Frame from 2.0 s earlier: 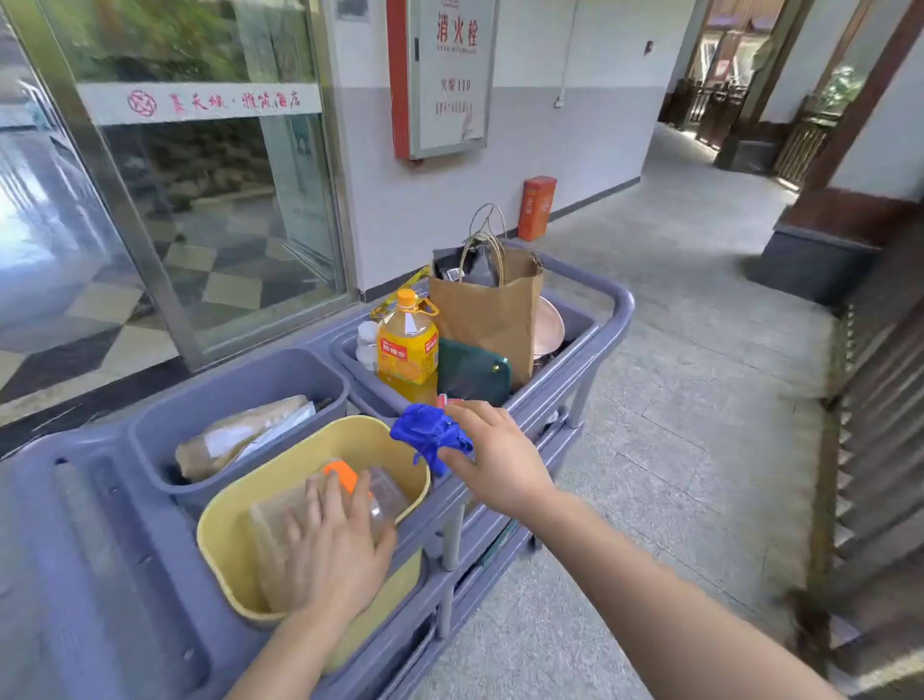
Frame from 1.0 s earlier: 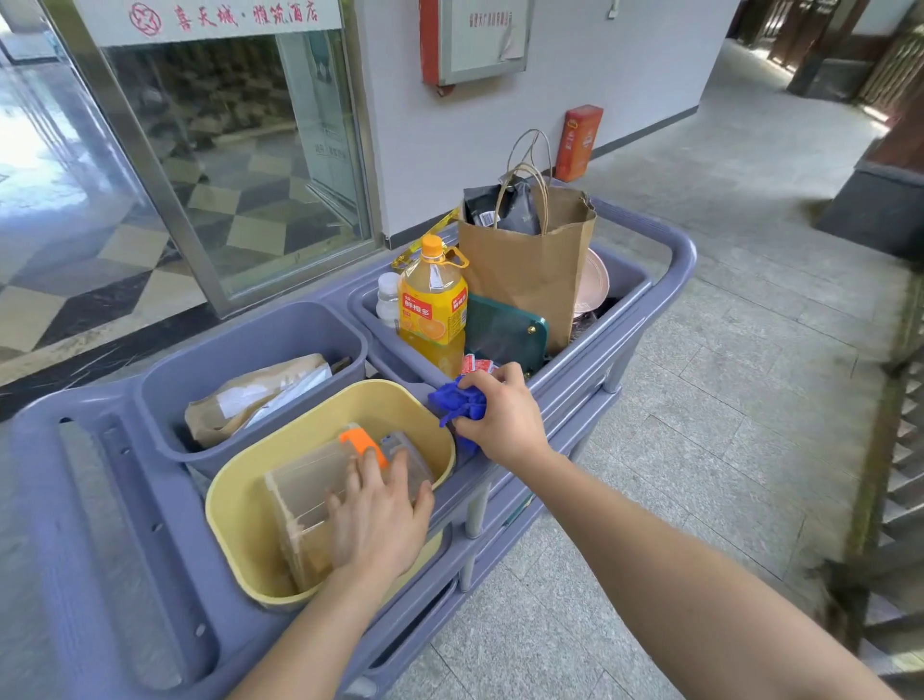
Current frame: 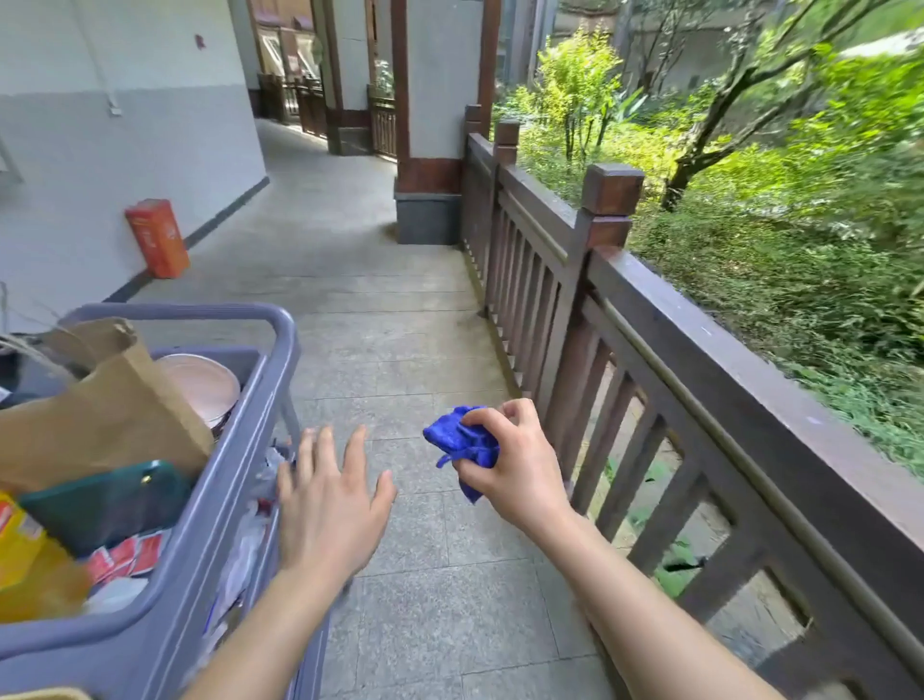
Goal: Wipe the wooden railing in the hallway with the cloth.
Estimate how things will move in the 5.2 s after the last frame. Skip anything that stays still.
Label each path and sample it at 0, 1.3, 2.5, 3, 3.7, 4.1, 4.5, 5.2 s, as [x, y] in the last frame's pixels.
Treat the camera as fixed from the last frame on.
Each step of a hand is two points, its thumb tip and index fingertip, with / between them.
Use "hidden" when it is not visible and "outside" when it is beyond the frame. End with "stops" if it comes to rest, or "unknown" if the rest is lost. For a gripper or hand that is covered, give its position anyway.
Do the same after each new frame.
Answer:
blue cleaning cloth: [463, 443] outside outside [849, 460] [794, 411] [772, 391] [763, 383] [749, 369]
left hand: [384, 474]/[357, 436] [803, 381]/[805, 372] [798, 382]/[795, 387] [796, 382]/[786, 390] [718, 326]/[718, 330] stops
right hand: [462, 464]/[465, 425] outside outside [832, 447]/[860, 447] [782, 408]/[799, 398] [761, 388]/[776, 383] [754, 376]/[770, 375] [740, 366]/[753, 361]

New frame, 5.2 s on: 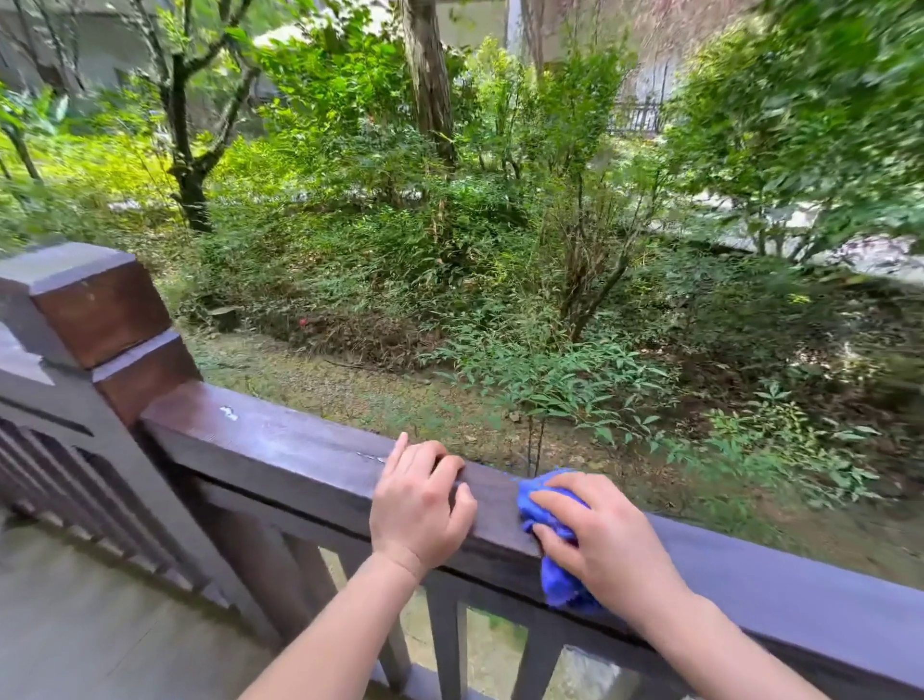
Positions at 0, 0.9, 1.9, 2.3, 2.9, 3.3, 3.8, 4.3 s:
blue cleaning cloth: [554, 528] [481, 512] [430, 474] [394, 476] [366, 440] [341, 439] [336, 432] [277, 410]
left hand: [460, 485]/[456, 479] [347, 441]/[350, 426] [321, 449]/[326, 428] [321, 450]/[328, 429] [324, 451]/[326, 427] [322, 452]/[326, 432] [308, 450]/[315, 434] [126, 335]/[128, 305]
right hand: [543, 532]/[544, 506] [480, 491]/[486, 476] [419, 488]/[431, 458] [372, 504]/[383, 485] [357, 449]/[365, 439] [333, 459]/[335, 448] [321, 459]/[323, 441] [266, 419]/[277, 412]

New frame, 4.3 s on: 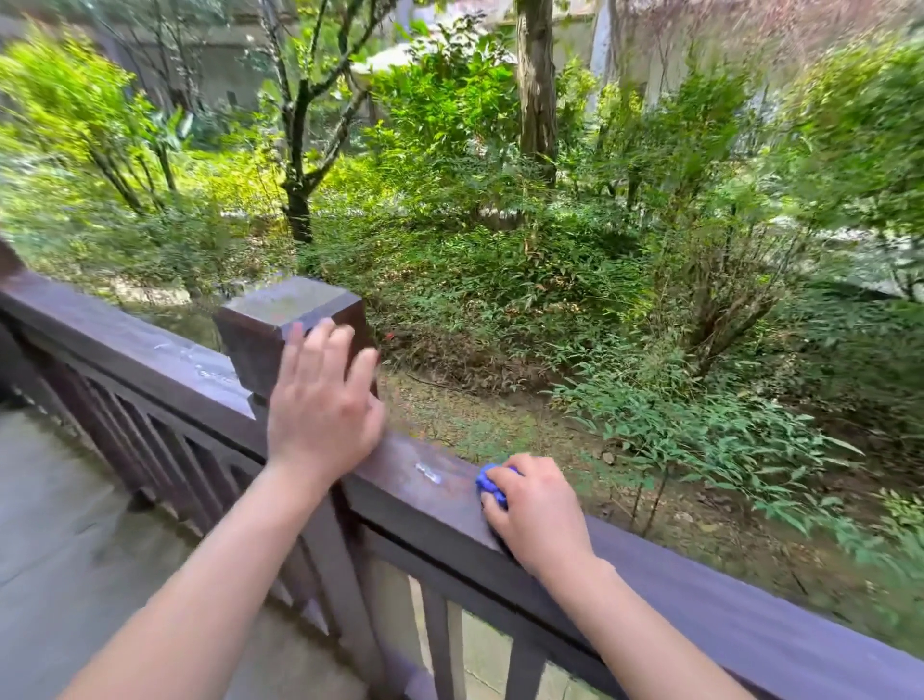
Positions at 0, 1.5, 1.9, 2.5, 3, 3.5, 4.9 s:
blue cleaning cloth: [494, 483] [431, 470] [403, 466] [392, 470] [410, 452] [379, 426] [169, 392]
left hand: [359, 390]/[359, 355] [317, 322]/[327, 303] [315, 324]/[325, 304] [314, 324]/[322, 303] [316, 324]/[324, 304] [315, 324]/[324, 304] [82, 400]/[103, 376]
right hand: [486, 494]/[491, 484] [419, 492]/[426, 487] [396, 489]/[395, 480] [366, 454]/[388, 437] [396, 418]/[400, 405] [352, 455]/[370, 450] [153, 399]/[159, 383]

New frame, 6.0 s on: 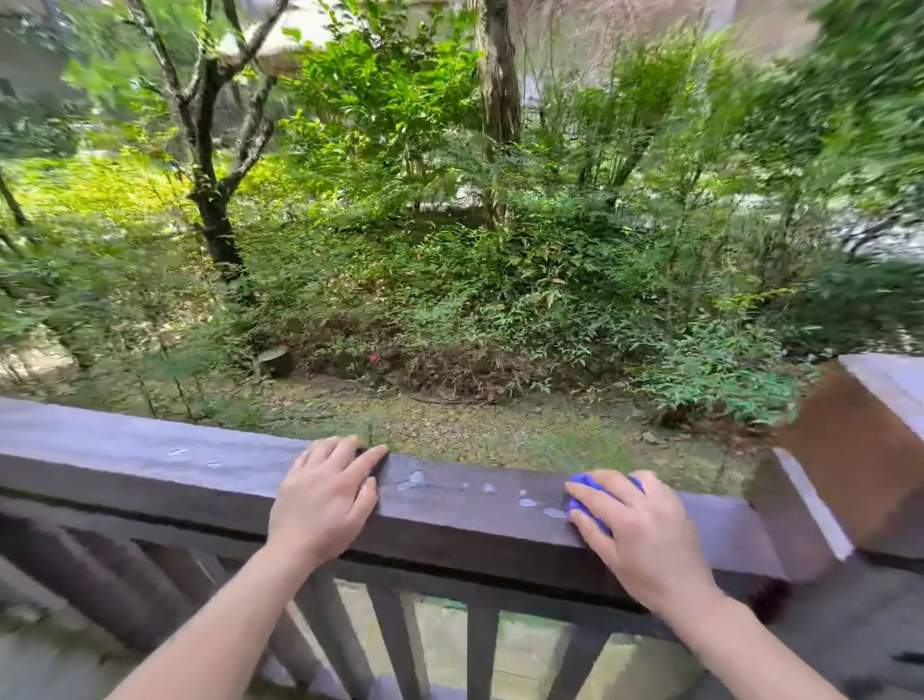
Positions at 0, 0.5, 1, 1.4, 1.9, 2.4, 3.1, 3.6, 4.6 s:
blue cleaning cloth: [593, 497] [590, 485] [507, 495] [485, 494] [485, 453] [404, 492] [390, 478] [367, 445] [221, 448]
left hand: [367, 477]/[374, 454] [364, 483]/[372, 461] [360, 485]/[365, 464] [359, 483]/[365, 461] [359, 482]/[366, 461] [357, 483]/[365, 459] [363, 482]/[365, 463] [287, 474]/[298, 457] [115, 448]/[143, 427]
right hand: [577, 509]/[574, 493] [570, 474]/[572, 465] [489, 510]/[493, 496] [470, 503]/[473, 491] [465, 457]/[474, 453] [385, 508]/[391, 495] [375, 503]/[378, 492] [355, 464]/[360, 456] [207, 460]/[213, 450]

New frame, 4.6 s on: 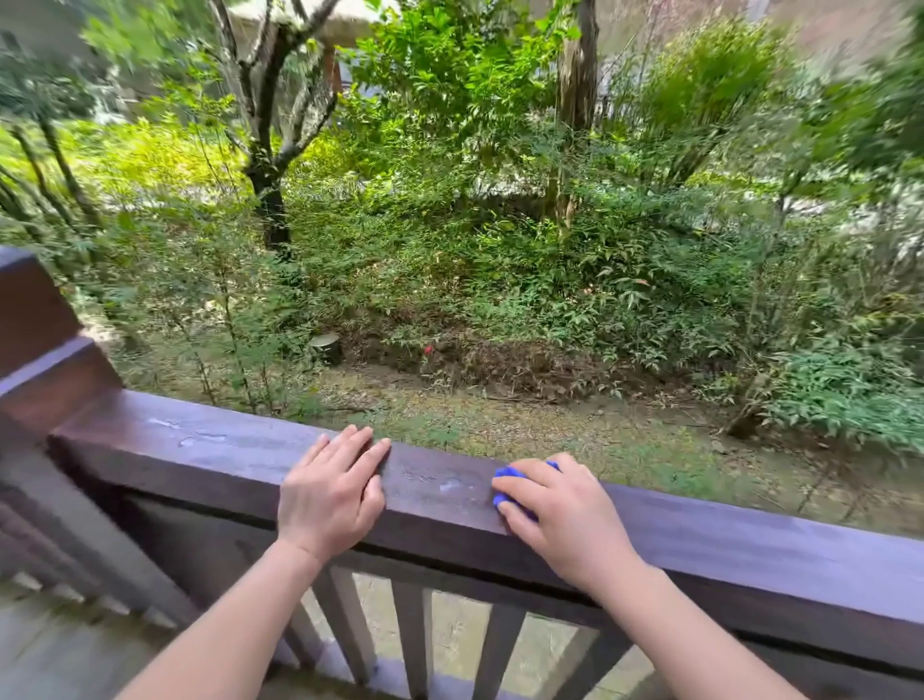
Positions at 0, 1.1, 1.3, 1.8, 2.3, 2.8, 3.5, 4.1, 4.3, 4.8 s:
blue cleaning cloth: [514, 486] [467, 468] [418, 474] [425, 462] [399, 448] [297, 446] [241, 418] [172, 435] [218, 403] [142, 426]
left hand: [370, 475]/[379, 447] [369, 473]/[376, 445] [367, 473]/[374, 444] [370, 472]/[375, 445] [373, 468]/[364, 461] [251, 467]/[252, 464] outside outside stops
right hand: [504, 501]/[499, 487] [456, 481]/[455, 472] [403, 502]/[406, 495] [413, 477]/[415, 466] [387, 471]/[391, 469] [284, 472]/[293, 467] [224, 435]/[234, 429] [158, 452]/[166, 449] [200, 411]/[212, 407] [122, 450]/[138, 448]

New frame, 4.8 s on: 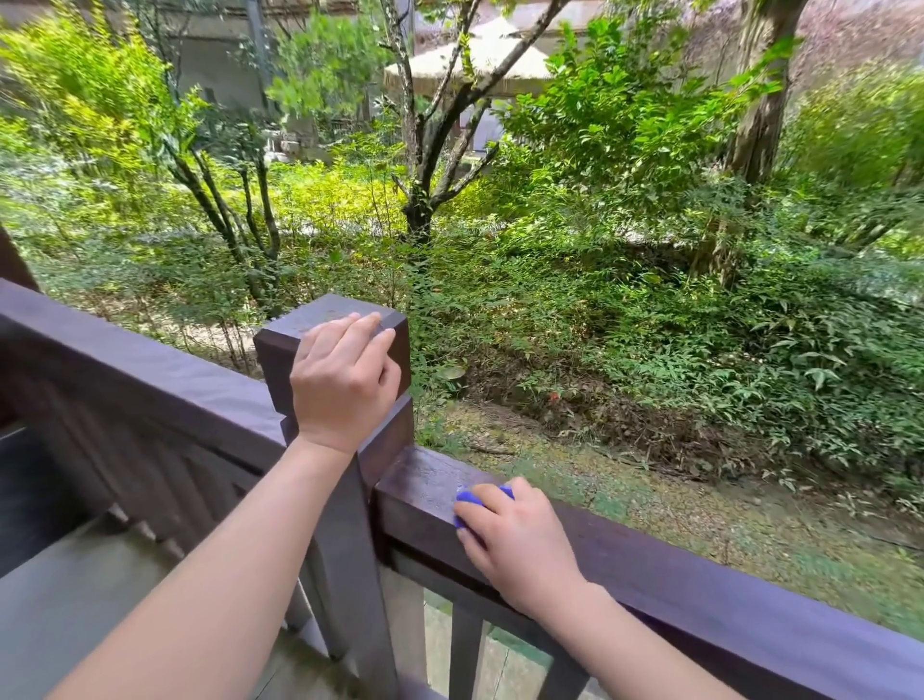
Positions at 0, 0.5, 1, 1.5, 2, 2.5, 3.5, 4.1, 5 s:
blue cleaning cloth: [475, 502] [501, 474] [448, 494] [476, 469] [401, 478] [468, 468] [670, 541] [875, 584] outside
left hand: [373, 341]/[389, 331] [375, 336]/[386, 339] [378, 338]/[385, 345] [375, 336]/[384, 345] [373, 338]/[383, 346] [375, 339]/[382, 348] [380, 358]/[385, 351] [700, 533]/[699, 464] outside
right hand: [464, 528]/[468, 525] [490, 481]/[496, 479] [438, 473]/[434, 466] [446, 495]/[457, 453] [396, 510]/[389, 485] [462, 480]/[462, 456] [666, 572]/[660, 531] [860, 613]/[846, 558] outside

